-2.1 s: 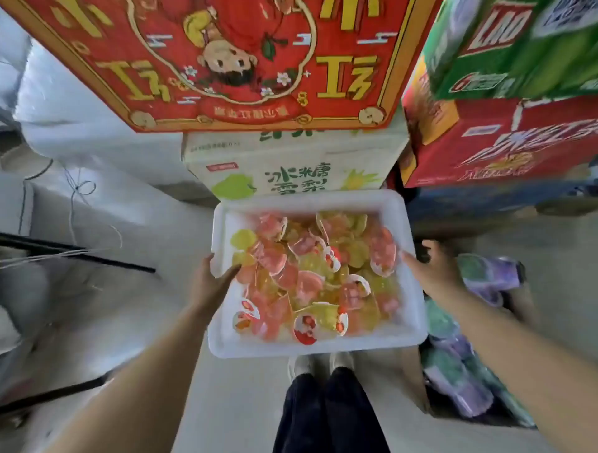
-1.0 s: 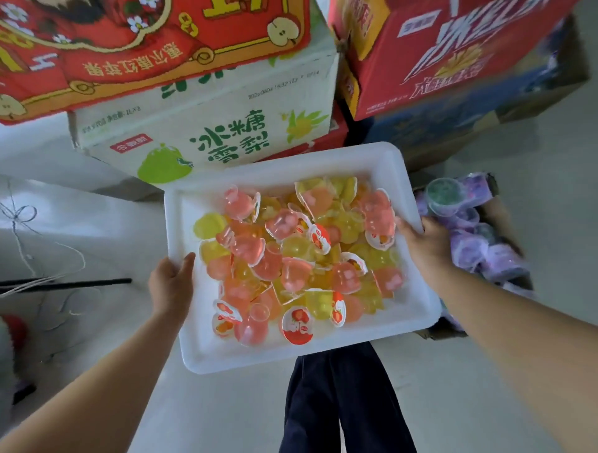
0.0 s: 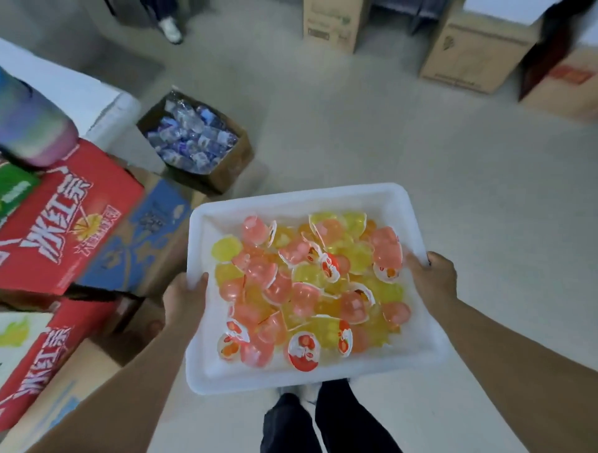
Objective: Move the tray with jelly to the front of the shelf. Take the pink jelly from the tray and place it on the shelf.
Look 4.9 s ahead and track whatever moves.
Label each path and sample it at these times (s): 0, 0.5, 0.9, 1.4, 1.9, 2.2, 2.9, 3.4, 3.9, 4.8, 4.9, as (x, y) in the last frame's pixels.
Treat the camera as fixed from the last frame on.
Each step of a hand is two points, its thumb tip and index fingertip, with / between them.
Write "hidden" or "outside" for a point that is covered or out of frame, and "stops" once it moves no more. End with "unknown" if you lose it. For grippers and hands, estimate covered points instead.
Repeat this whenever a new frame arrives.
white plastic tray of jelly cups: (311, 289) (392, 158) (403, 67) outside outside outside outside outside outside outside outside
pink jelly cup: (262, 272) (262, 272) (262, 272) (262, 272) (262, 272) (262, 272) (262, 272) (262, 272) (262, 272) outside outside
pink jelly cup: (330, 231) (330, 231) (330, 231) (330, 231) (330, 231) (330, 231) (330, 231) (330, 231) (330, 231) outside outside
left hand: (202, 271)/(197, 275) (291, 145)/(280, 156) (313, 65)/(302, 77) outside/(292, 6) outside outside outside outside outside outside outside
right hand: (405, 250)/(428, 272) (479, 145)/(499, 162) (477, 62)/(498, 68) outside outside outside outside outside outside outside outside

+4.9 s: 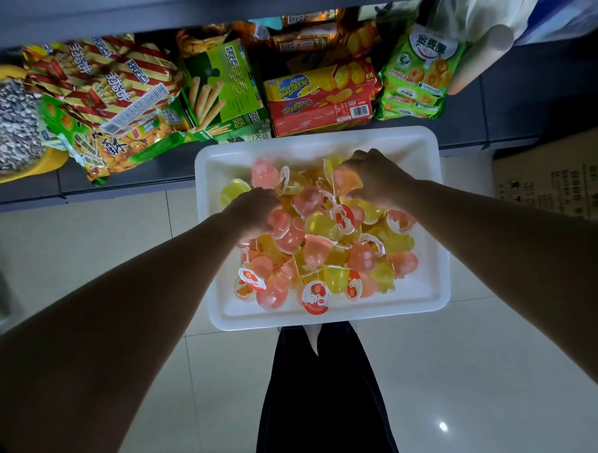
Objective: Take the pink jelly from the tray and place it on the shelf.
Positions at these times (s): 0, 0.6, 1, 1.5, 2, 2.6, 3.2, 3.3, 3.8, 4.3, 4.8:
pink jelly cup: (278, 220) (261, 211) (63, 197) hidden hidden hidden hidden hidden hidden hidden hidden
pink jelly cup: (347, 180) (349, 188) (342, 122) hidden hidden hidden hidden hidden hidden hidden hidden
left hand: (276, 227)/(280, 202) (270, 221)/(257, 197) (62, 228)/(78, 178) unknown
right hand: (345, 192)/(339, 161) (343, 197)/(348, 173) (318, 187)/(327, 127) unknown

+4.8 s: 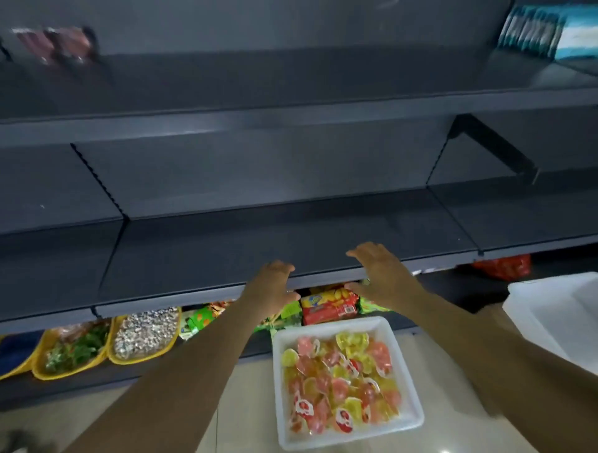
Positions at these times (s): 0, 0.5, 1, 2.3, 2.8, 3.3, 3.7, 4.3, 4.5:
pink jelly cup: (305, 363) (305, 363) (305, 359) (316, 333) (330, 234) (207, 71) (137, 50) (125, 35) (125, 35)
pink jelly cup: (331, 357) (331, 357) (331, 357) (349, 324) (382, 217) (285, 45) (188, 44) (163, 31) (162, 31)
left hand: (300, 291)/(293, 263) (315, 354)/(304, 340) (311, 364)/(302, 354) (316, 330)/(312, 331) (319, 236)/(328, 235) (217, 86)/(214, 67) (152, 66)/(139, 50) (137, 47)/(127, 39) (135, 45)/(125, 37)
right hand: (345, 281)/(346, 247) (350, 349)/(347, 329) (333, 360)/(331, 349) (350, 326)/(345, 325) (396, 216)/(371, 219) (282, 63)/(274, 42) (186, 62)/(189, 43) (164, 47)/(167, 29) (163, 47)/(166, 30)

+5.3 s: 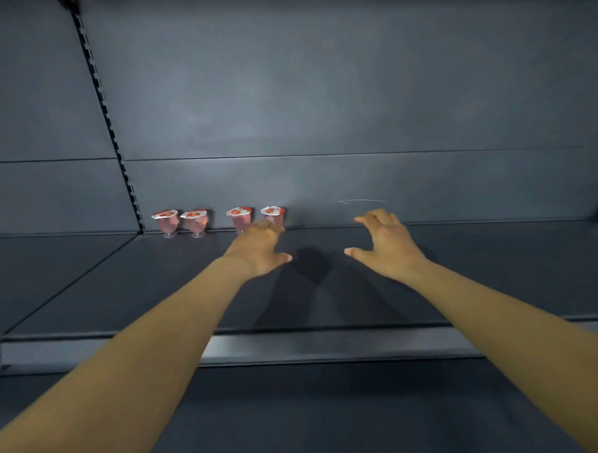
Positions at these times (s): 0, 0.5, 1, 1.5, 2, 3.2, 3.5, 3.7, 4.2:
pink jelly cup: outside outside outside outside outside outside outside outside (543, 324)
left hand: (290, 256)/(282, 228) (463, 405)/(438, 337) outside outside outside outside outside outside (550, 339)/(552, 316)
right hand: (344, 249)/(356, 216) (510, 414)/(500, 345) outside outside outside outside outside outside outside

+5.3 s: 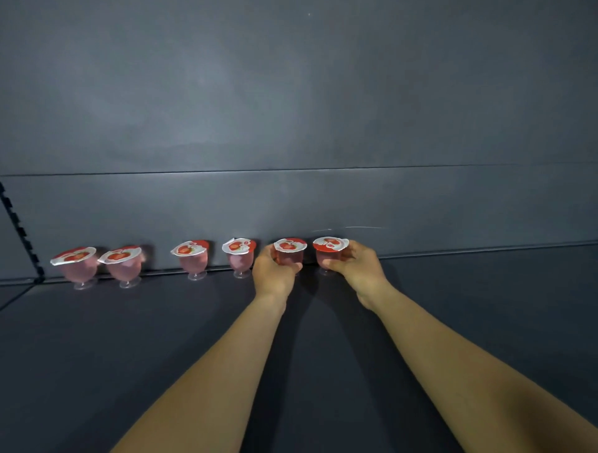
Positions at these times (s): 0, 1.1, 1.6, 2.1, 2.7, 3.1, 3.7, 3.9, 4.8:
left hand: (297, 266)/(286, 247) (464, 366)/(426, 313) outside outside outside outside outside outside outside
right hand: (322, 264)/(328, 245) (519, 374)/(517, 301) outside outside outside outside outside outside outside

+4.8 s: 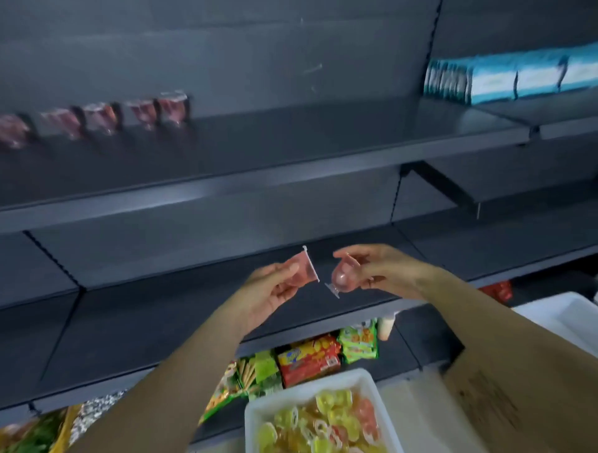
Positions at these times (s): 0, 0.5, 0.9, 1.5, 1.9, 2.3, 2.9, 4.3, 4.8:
pink jelly cup: (300, 268) (223, 123) (211, 113) (218, 103) (219, 105) (219, 105) (219, 105) hidden hidden
pink jelly cup: (345, 276) (264, 120) (242, 112) (244, 101) (244, 102) (244, 102) (244, 102) hidden hidden
left hand: (295, 268)/(302, 267) (233, 131)/(231, 120) (220, 122)/(214, 109) (224, 108)/(219, 103) (225, 111)/(217, 103) (255, 127)/(242, 91) (307, 343)/(302, 306) outside outside
right hand: (346, 282)/(333, 258) (263, 129)/(279, 110) (235, 120)/(251, 106) (238, 107)/(246, 95) (243, 105)/(263, 93) (276, 121)/(289, 85) (332, 343)/(332, 310) outside outside

